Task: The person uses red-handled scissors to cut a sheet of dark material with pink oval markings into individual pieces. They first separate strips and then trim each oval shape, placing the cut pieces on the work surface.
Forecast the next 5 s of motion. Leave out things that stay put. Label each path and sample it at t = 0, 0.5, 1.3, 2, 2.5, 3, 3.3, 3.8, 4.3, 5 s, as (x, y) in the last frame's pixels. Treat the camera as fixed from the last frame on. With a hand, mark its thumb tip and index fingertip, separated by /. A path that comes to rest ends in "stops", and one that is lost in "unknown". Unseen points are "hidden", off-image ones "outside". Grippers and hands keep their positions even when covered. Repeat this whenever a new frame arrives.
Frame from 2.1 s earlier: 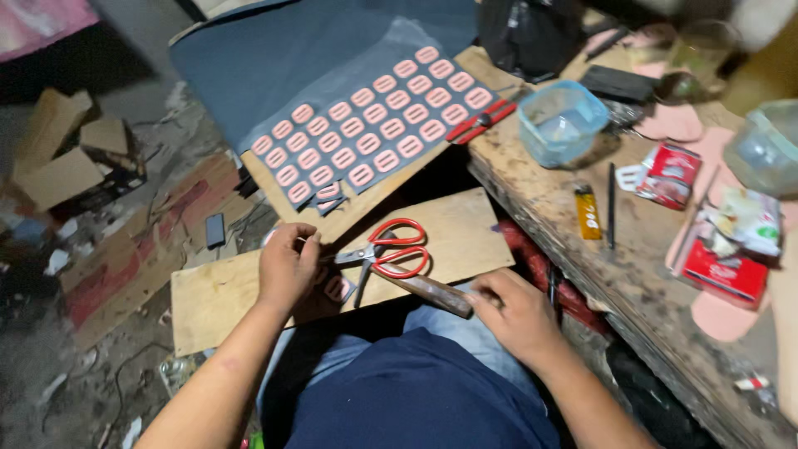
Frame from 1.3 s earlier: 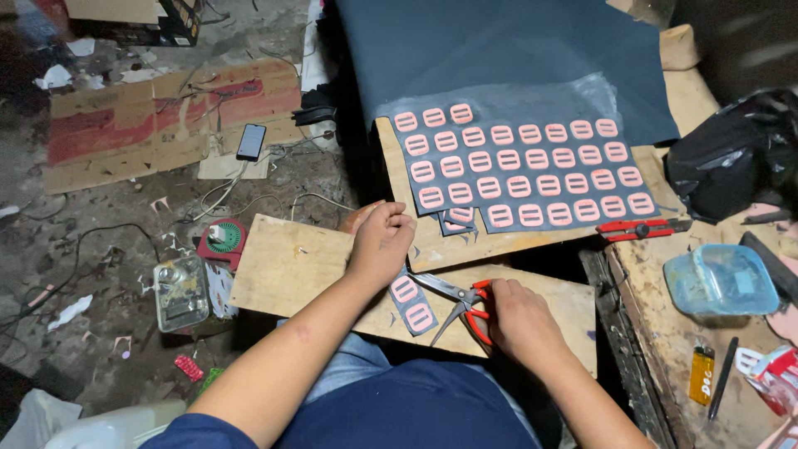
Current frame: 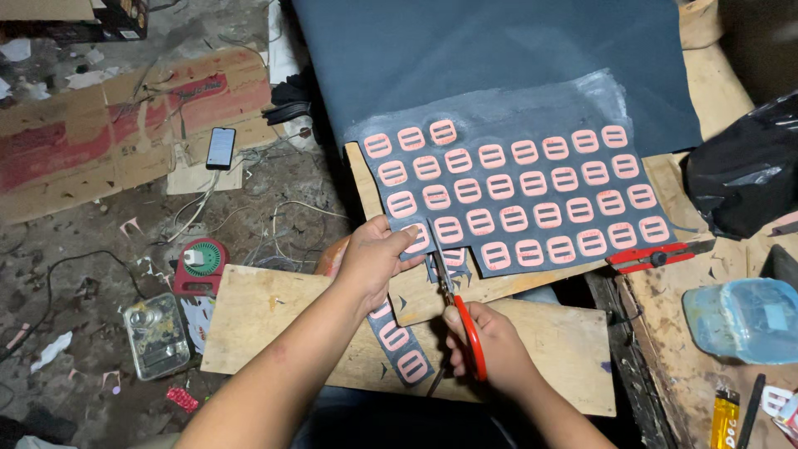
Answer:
red-handled scissors: (455, 303) (458, 308) (451, 273) (453, 250) (460, 248) (467, 257) (470, 234) stops
left hand: (415, 228)/(418, 223) (413, 233)/(415, 227) (416, 228)/(420, 212) (423, 232)/(427, 202) (412, 190)/(409, 171) (406, 179)/(403, 157) (408, 180)/(406, 160) (403, 179)/(402, 162) (404, 168)/(399, 155) (397, 162)/(389, 140)
right hand: (448, 313)/(450, 330) (456, 317)/(455, 337) (451, 277)/(447, 305) (452, 249)/(442, 283) (456, 254)/(451, 278) (466, 256)/(458, 285) (470, 227)/(458, 262) (467, 243)/(464, 263) (457, 237)/(451, 255) (461, 235)/(463, 258)

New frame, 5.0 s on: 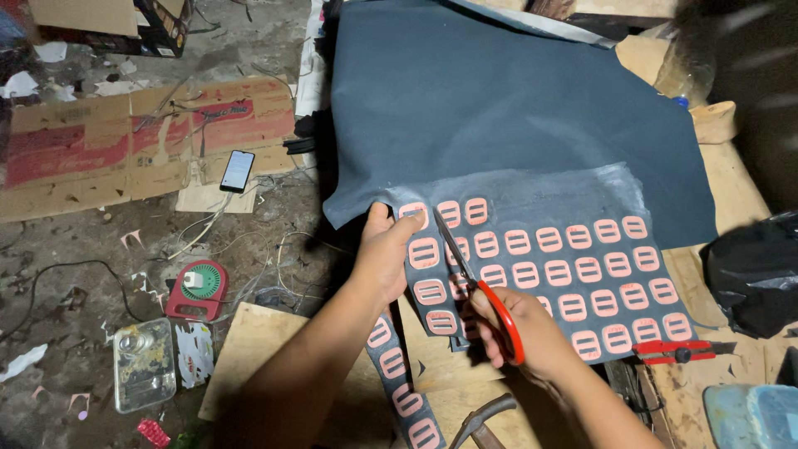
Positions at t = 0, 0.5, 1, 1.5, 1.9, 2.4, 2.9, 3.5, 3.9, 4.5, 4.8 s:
red-handled scissors: (478, 287) (494, 253) (500, 243) (510, 240) (494, 234) (481, 233) (530, 278) (468, 411) (452, 413) (528, 380) (551, 375)
dark strip with pink ovals: hidden (402, 278) (405, 279) (396, 280) (393, 280) (388, 284) (376, 286) (329, 348) (268, 336) (372, 396) (418, 412)
left hand: (421, 214)/(414, 190) (417, 227)/(414, 197) (413, 223)/(421, 203) (413, 228)/(420, 202) (411, 231)/(422, 209) (410, 233)/(412, 202) (378, 244)/(371, 209) (305, 295)/(290, 268) (201, 282)/(175, 268) (324, 348)/(318, 321) (368, 349)/(363, 327)
right hand: (476, 293)/(474, 316) (492, 265)/(504, 288) (501, 246)/(519, 269) (516, 250)/(527, 263) (505, 245)/(515, 256) (488, 242)/(499, 254) (541, 310)/(537, 290) (475, 438)/(470, 420) (455, 435)/(477, 421) (526, 407)/(522, 398) (529, 393)/(537, 387)

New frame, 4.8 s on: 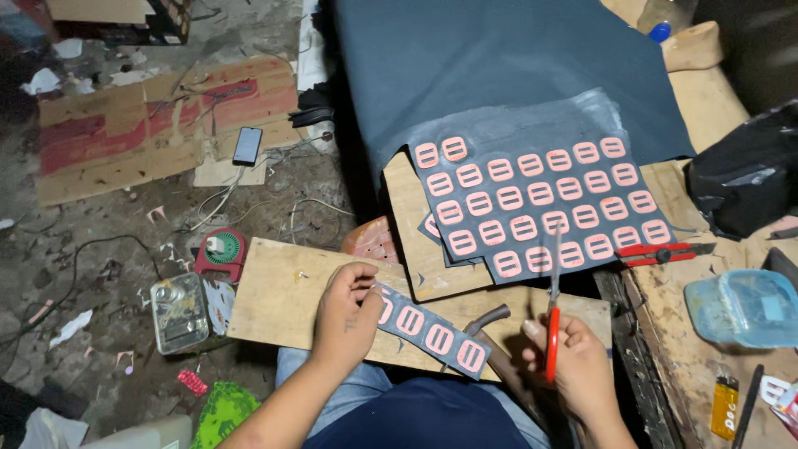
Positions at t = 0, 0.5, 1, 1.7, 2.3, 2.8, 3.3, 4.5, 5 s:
red-handled scissors: (552, 309) (586, 280) (526, 329) (503, 353) (485, 321) (483, 317) (500, 315) (486, 293) (485, 272)
left hand: (378, 291)/(372, 271) (438, 248)/(437, 241) (471, 221)/(460, 215) (466, 238)/(460, 217) (453, 247)/(452, 229) (455, 250)/(453, 230) (445, 224)/(443, 204) (442, 220)/(446, 201) (449, 223)/(448, 199)
right hand: (531, 326)/(540, 323) (555, 291)/(567, 291) (518, 340)/(511, 337) (508, 364)/(486, 367) (480, 334)/(476, 347) (477, 328)/(479, 347) (507, 316)/(489, 342) (486, 303)/(487, 324) (478, 279)/(488, 312)

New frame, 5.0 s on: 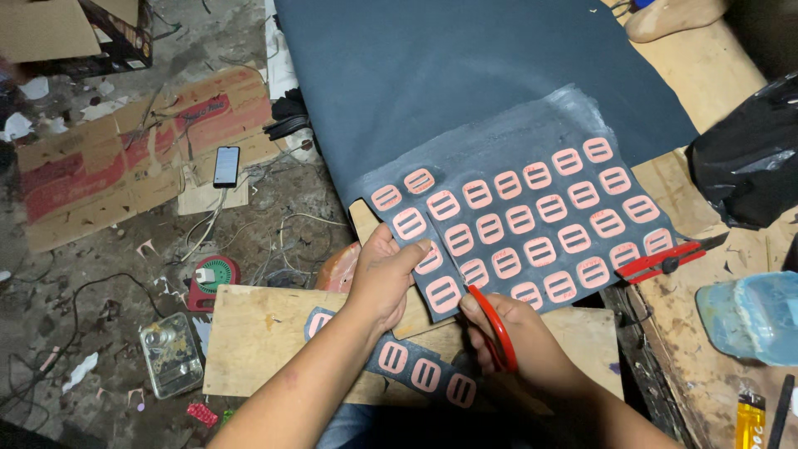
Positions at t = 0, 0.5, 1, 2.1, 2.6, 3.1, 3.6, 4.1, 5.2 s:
red-handled scissors: (470, 291) (472, 286) (474, 286) (459, 271) (456, 261) (456, 262) (487, 253) (486, 207) (470, 199)
large dark sheet with pink ovals: (484, 127) (484, 132) (481, 139) (484, 144) (485, 143) (488, 143) (492, 146) (497, 145) (500, 151)
left hand: (427, 243)/(426, 216) (420, 227)/(412, 204) (407, 218)/(402, 193) (397, 215)/(394, 205) (395, 210)/(388, 203) (397, 213)/(388, 199) (395, 217)/(389, 192) (400, 222)/(397, 193) (407, 238)/(408, 207)
right hand: (464, 299)/(476, 332) (467, 295)/(478, 323) (471, 293)/(486, 318) (458, 281)/(468, 305) (455, 271)/(452, 292) (456, 273)/(464, 297) (485, 256)/(502, 287) (489, 214)/(510, 229) (474, 213)/(486, 213)

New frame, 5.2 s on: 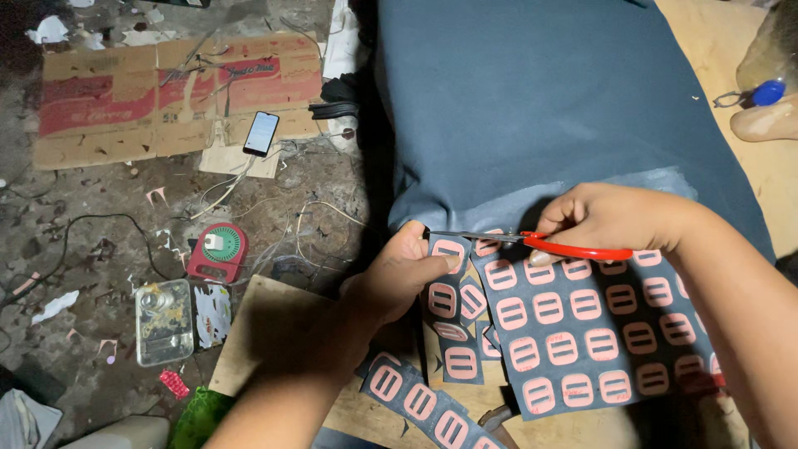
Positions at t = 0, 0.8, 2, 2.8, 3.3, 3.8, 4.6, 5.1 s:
red-handled scissors: (529, 241) (611, 386) outside (601, 427) (474, 395) (459, 374) (442, 402) (441, 422)
large dark sheet with pink ovals: (559, 193) (548, 176) (565, 130) (576, 176) stops
dark strip with pink ovals: (448, 312) (444, 287) (437, 254) (512, 277) (477, 289) (476, 301) (473, 317) (465, 306)
left hand: (450, 262)/(456, 230) (454, 229)/(448, 203) (432, 204)/(442, 181) (478, 284)/(475, 250) (430, 301)/(428, 283) (426, 315)/(423, 300) (459, 305)/(437, 262) (429, 316)/(427, 292)
right hand: (531, 257)/(541, 259) (584, 398)/(594, 402) (794, 223)/outside (576, 435)/(577, 422) (472, 410)/(453, 413) (451, 388)/(446, 397) (434, 415)/(447, 433) outside

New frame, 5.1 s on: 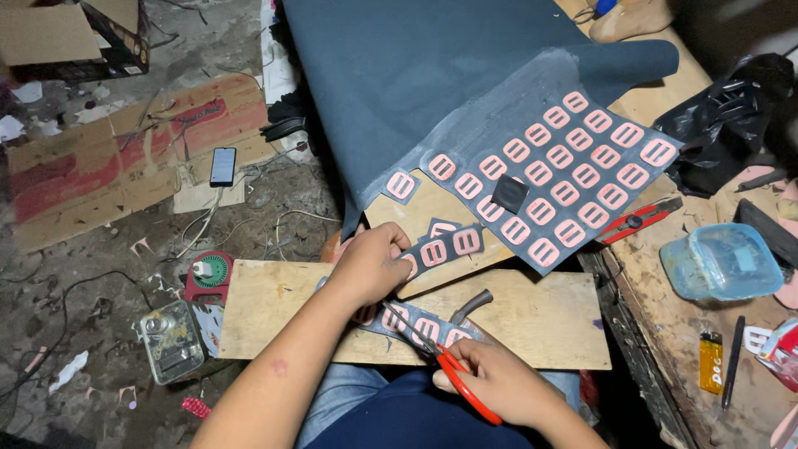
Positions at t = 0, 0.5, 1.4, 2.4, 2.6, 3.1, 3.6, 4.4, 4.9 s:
red-handled scissors: (440, 357) (457, 330) (449, 328) (463, 333) (466, 326) (459, 316) (476, 290) (476, 313) (474, 310)
dark strip with pink ovals: (434, 253) (431, 251) (427, 261) (417, 222) (423, 236) (419, 257) (418, 226) hidden hidden
small dark piece with one pink oval: hidden hidden hidden hidden hidden (444, 236) (444, 236) (447, 226) (449, 220)
left hand: (405, 270)/(399, 252) (401, 257)/(399, 238) (395, 268)/(391, 251) (403, 230)/(411, 215) (406, 243)/(414, 228) (412, 254)/(413, 233) (417, 223)/(415, 205) (441, 235)/(463, 198) (443, 199)/(445, 194)
right hand: (439, 383)/(472, 384) (455, 338)/(451, 350) (446, 338)/(451, 355) (457, 348)/(448, 352) (459, 338)/(448, 337) (454, 329)/(449, 331) (470, 302)/(465, 310) (484, 320)/(458, 332) (487, 312)/(456, 332)

